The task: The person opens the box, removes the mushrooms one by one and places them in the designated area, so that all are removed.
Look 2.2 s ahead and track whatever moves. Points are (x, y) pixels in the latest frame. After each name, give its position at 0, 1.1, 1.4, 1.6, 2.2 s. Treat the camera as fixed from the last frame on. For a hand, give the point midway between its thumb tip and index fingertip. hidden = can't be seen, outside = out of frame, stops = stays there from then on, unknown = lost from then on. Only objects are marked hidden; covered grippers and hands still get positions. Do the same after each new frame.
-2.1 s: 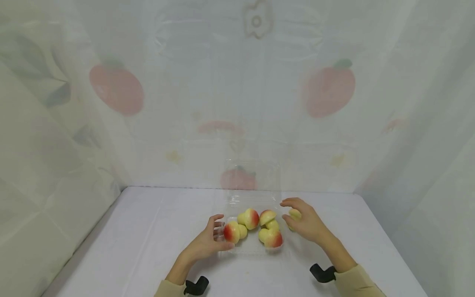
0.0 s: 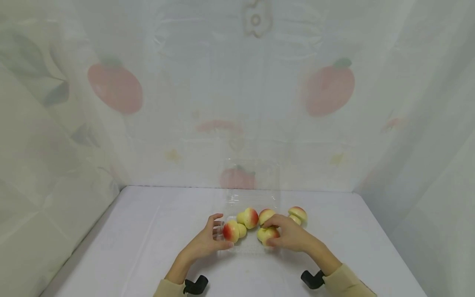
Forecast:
yellow toy mushroom with red cap: (268, 236) (262, 234) (265, 231) (269, 230) (281, 224)
right hand: (261, 237) (256, 233) (261, 230) (264, 229) (278, 224)

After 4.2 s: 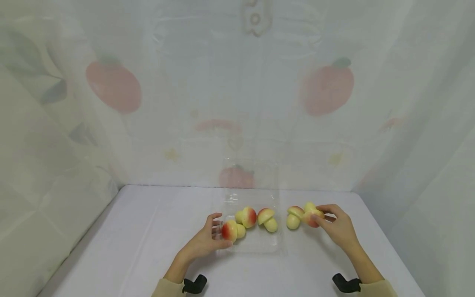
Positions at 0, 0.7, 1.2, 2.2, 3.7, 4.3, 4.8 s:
right hand: (311, 214) (311, 218) (311, 218) (312, 216) (286, 212) (273, 213) (264, 214)

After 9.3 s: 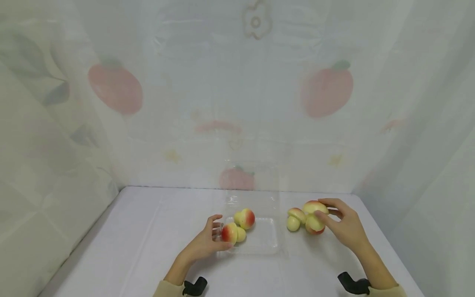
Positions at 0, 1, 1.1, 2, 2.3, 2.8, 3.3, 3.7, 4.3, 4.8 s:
yellow toy mushroom with red cap: (315, 214) (331, 210) (331, 211) (332, 222) stops
right hand: (314, 208) (329, 204) (330, 205) (330, 214) (330, 216) (331, 216) (327, 213) (317, 212) (300, 214) (286, 215)

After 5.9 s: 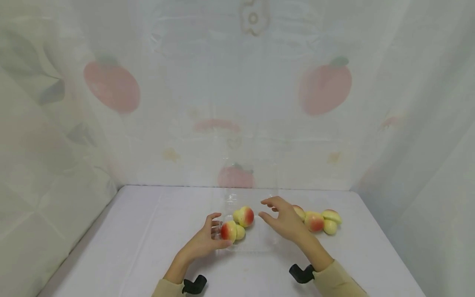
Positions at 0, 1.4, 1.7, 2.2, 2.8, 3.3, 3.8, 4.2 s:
yellow toy mushroom with red cap: (244, 217) (244, 217) (244, 217) (246, 218) (251, 221) (253, 224) (257, 221) (270, 218)
right hand: (255, 211) (236, 212) (235, 214) (238, 215) (247, 218) (244, 219) (250, 216) (262, 214)

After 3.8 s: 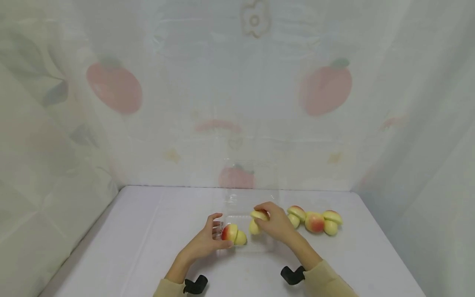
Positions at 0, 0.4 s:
yellow toy mushroom with red cap: (258, 221) (270, 218)
right hand: (251, 216) (263, 214)

